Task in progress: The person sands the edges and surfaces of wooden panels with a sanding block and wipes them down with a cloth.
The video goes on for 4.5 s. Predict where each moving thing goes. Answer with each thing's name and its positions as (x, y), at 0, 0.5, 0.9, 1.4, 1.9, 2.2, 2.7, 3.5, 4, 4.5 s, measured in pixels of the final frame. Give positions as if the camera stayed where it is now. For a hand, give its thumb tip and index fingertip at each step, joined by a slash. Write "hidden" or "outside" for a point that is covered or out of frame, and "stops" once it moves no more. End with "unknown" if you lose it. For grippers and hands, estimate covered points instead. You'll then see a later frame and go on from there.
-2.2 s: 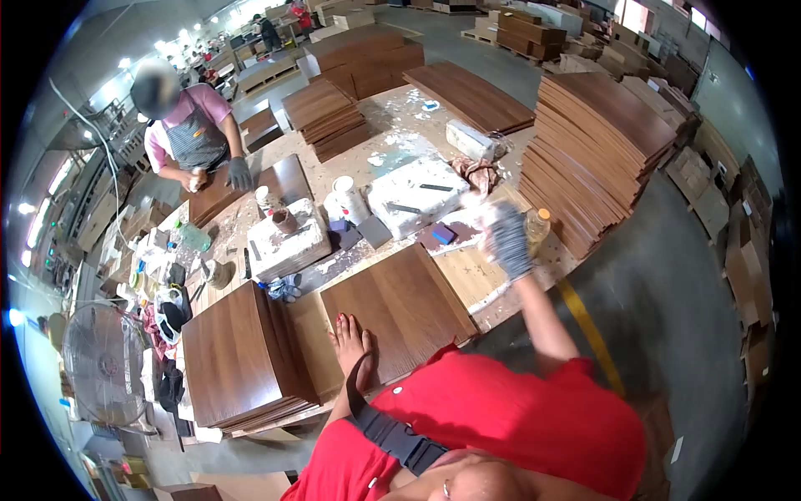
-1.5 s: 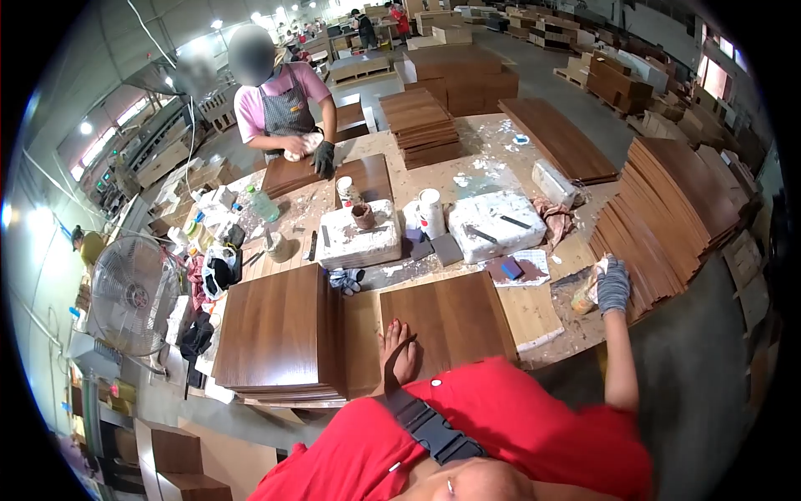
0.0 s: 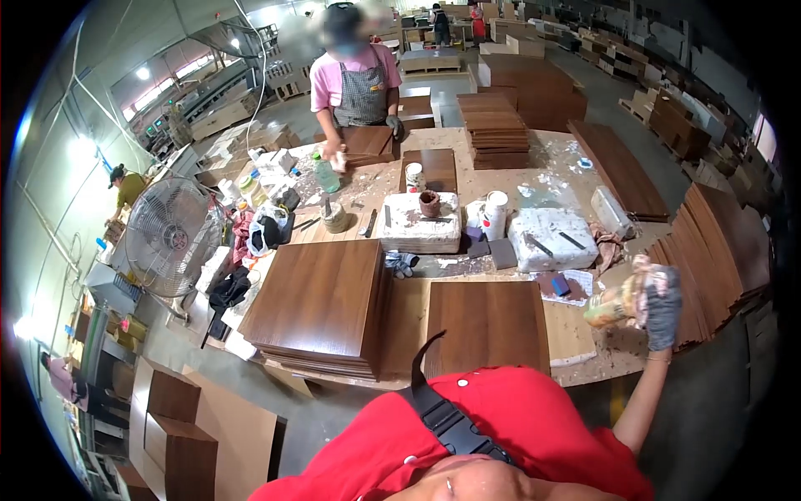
plastic bottle with orange cap: (613, 307) (703, 293) (621, 332) (620, 334) (628, 332) stops
stained white wiping cloth: (643, 286) (682, 326) (636, 319) (646, 306) (442, 349) (532, 359) (520, 336) (485, 278) (460, 276) (488, 318)
left hand: (367, 412)/(366, 410) (376, 399)/(374, 398) (383, 386)/(382, 385) (361, 435)/(357, 441) (416, 371)/(412, 384) (408, 356)/(410, 368) (452, 346)/(443, 328) (442, 344)/(436, 326) (413, 354)/(408, 340) (395, 374)/(398, 367)
right hand: (681, 285)/(679, 274) (672, 300)/(680, 294) (638, 307)/(644, 309) (625, 308)/(624, 298) (443, 362)/(440, 349) (535, 368)/(535, 355) (502, 361)/(505, 338) (466, 297)/(466, 276) (454, 303)/(447, 284) (477, 338)/(477, 329)

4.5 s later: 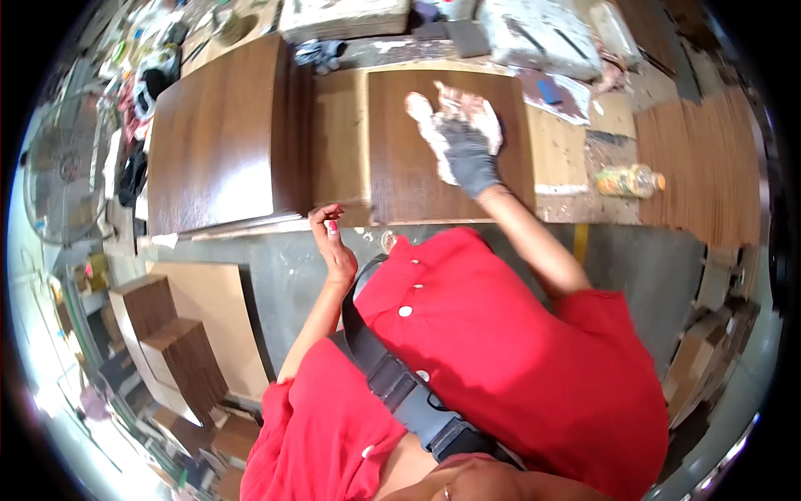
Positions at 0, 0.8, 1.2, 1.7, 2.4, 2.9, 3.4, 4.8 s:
stained white wiping cloth: (456, 121) (510, 183) (561, 169) (582, 170) stops
blue and purple sanding block: (548, 90) (548, 90) (548, 90) (551, 90) (532, 90) (527, 94) (531, 114) (537, 206)
left hand: (330, 222)/(334, 207) (435, 149)/(430, 122) (427, 153)/(420, 125) (422, 152)/(413, 125) stops
right hand: (441, 150)/(441, 137) (497, 208)/(504, 184) (578, 158)/(587, 141) (549, 87)/(557, 84) (537, 87)/(536, 85) (530, 90)/(533, 88) (533, 110)/(536, 107) (541, 209)/(548, 197)

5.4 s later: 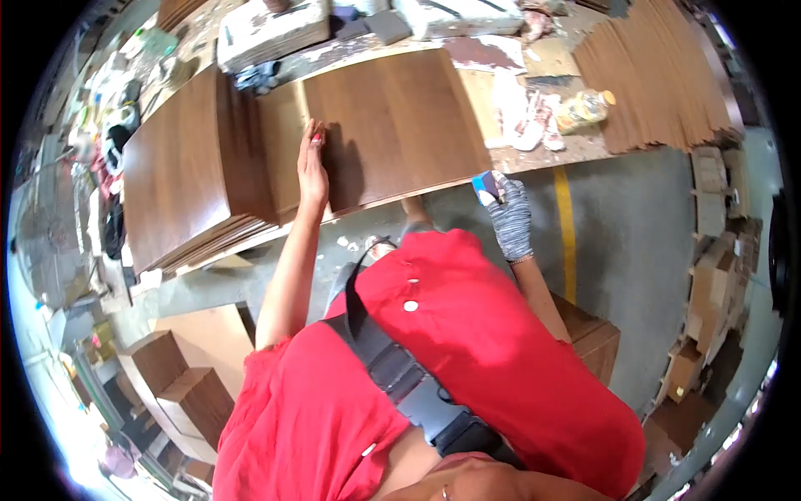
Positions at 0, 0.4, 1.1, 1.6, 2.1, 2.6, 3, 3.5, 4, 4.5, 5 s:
blue and purple sanding block: (486, 188) (333, 218) (381, 208) (433, 193) (512, 174) (342, 138) (309, 213) (298, 189) (292, 153) (290, 77) (295, 76)
left hand: (317, 141)/(314, 122) (229, 244)/(256, 216) (237, 243)/(268, 220) (270, 217)/(306, 205) (270, 207)/(306, 197) (410, 158)/(401, 132) (411, 151)/(398, 126) (407, 150)/(394, 124) (409, 154)/(399, 136) (406, 149)/(394, 123) unknown
right hand: (478, 195)/(490, 177) (332, 227)/(337, 204) (379, 220)/(384, 204) (426, 198)/(440, 182) (504, 177)/(522, 170) (366, 142)/(358, 119) (330, 214)/(316, 204) (321, 189)/(308, 182) (310, 153)/(298, 143) (294, 78)/(291, 67) (297, 78)/(304, 68)

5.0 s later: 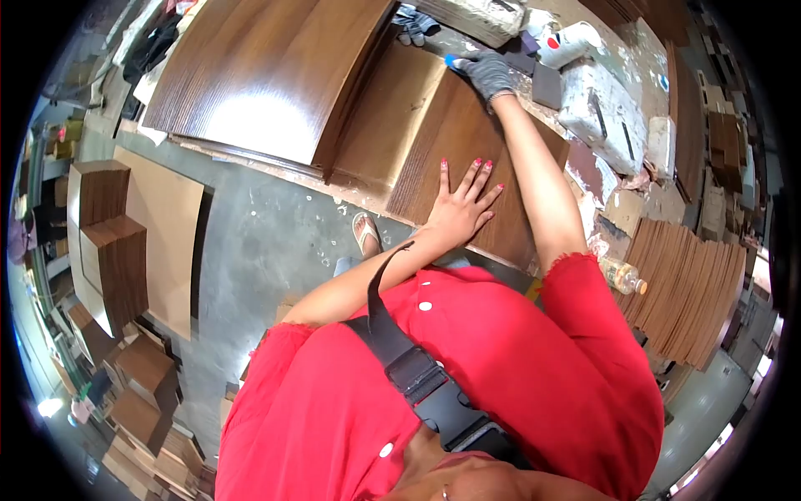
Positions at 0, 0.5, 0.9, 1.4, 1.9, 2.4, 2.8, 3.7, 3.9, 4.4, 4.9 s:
stained white wiping cloth: (591, 232) (591, 232) (591, 232) (591, 232) (578, 249) (566, 185) (574, 165) (582, 289) (519, 260) (464, 233) (479, 232)
blue and purple sanding block: (453, 61) (537, 114) (578, 149) (583, 163) stops
right hand: (451, 62)/(461, 57) (536, 113)/(543, 111) (577, 149)/(585, 146) (583, 171)/(595, 163) (576, 241)/(579, 234) (560, 183)/(566, 176) (570, 155)/(572, 151) (569, 293)/(571, 288) (520, 268)/(528, 254) (451, 248)/(447, 233) (458, 253)/(458, 234)

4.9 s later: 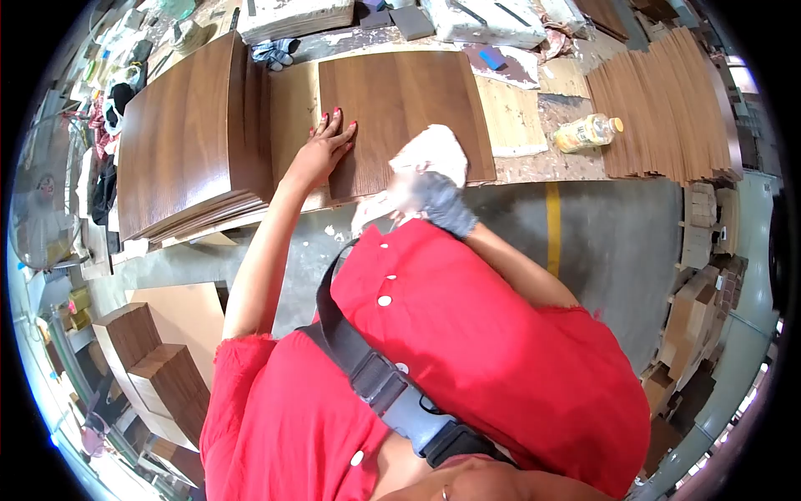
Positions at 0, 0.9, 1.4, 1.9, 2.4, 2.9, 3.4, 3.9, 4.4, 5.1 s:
stained white wiping cloth: (419, 169) (466, 175) (479, 175) (510, 184) (381, 140) (366, 153) (383, 172) (328, 182) (299, 208) (314, 157)
left hand: (348, 146)/(355, 126) (351, 144)/(356, 124) (351, 146)/(356, 126) (339, 136)/(344, 120) (374, 202)/(361, 170) (373, 181)/(368, 178) (313, 201)/(316, 199) (314, 214)/(326, 206) (270, 238)/(292, 243) (417, 175)/(419, 143)
right hand: (414, 199)/(403, 182) (456, 197)/(446, 182) (466, 197)/(458, 183) (513, 184)/(508, 170) (392, 153)/(379, 146) (388, 174)/(373, 152) (406, 179)/(389, 172) (347, 209)/(333, 193) (310, 202)/(301, 198) (320, 170)/(314, 163)

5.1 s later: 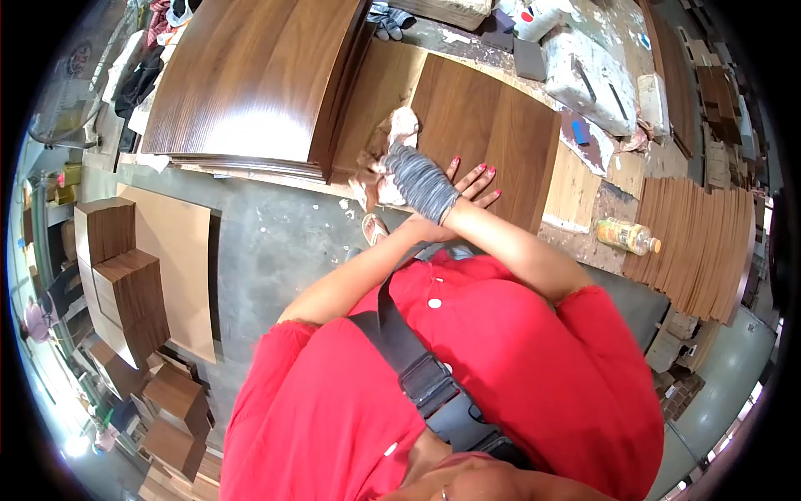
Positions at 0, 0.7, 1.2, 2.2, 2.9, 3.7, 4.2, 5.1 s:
stained white wiping cloth: (388, 150) (432, 61) (515, 92) (563, 240) (551, 229) (634, 201) (666, 145) (689, 228)
brown wooden panel: (479, 142) (479, 142) (479, 142) (479, 142) (484, 161) (523, 155) (521, 96) (501, 115)
left hand: (482, 218)/(499, 191) (488, 228)/(501, 186) (461, 221)/(458, 160) (422, 215)/(392, 156) (408, 225)/(415, 179) (449, 185)/(464, 163) (471, 86)/(465, 74) (439, 84)/(431, 84)
right hand: (392, 168)/(387, 157) (444, 64)/(444, 56) (517, 96)/(517, 88) (550, 249)/(557, 239) (546, 235)/(563, 225) (616, 206)/(614, 196) (657, 148)/(640, 137) (688, 241)/(697, 237)

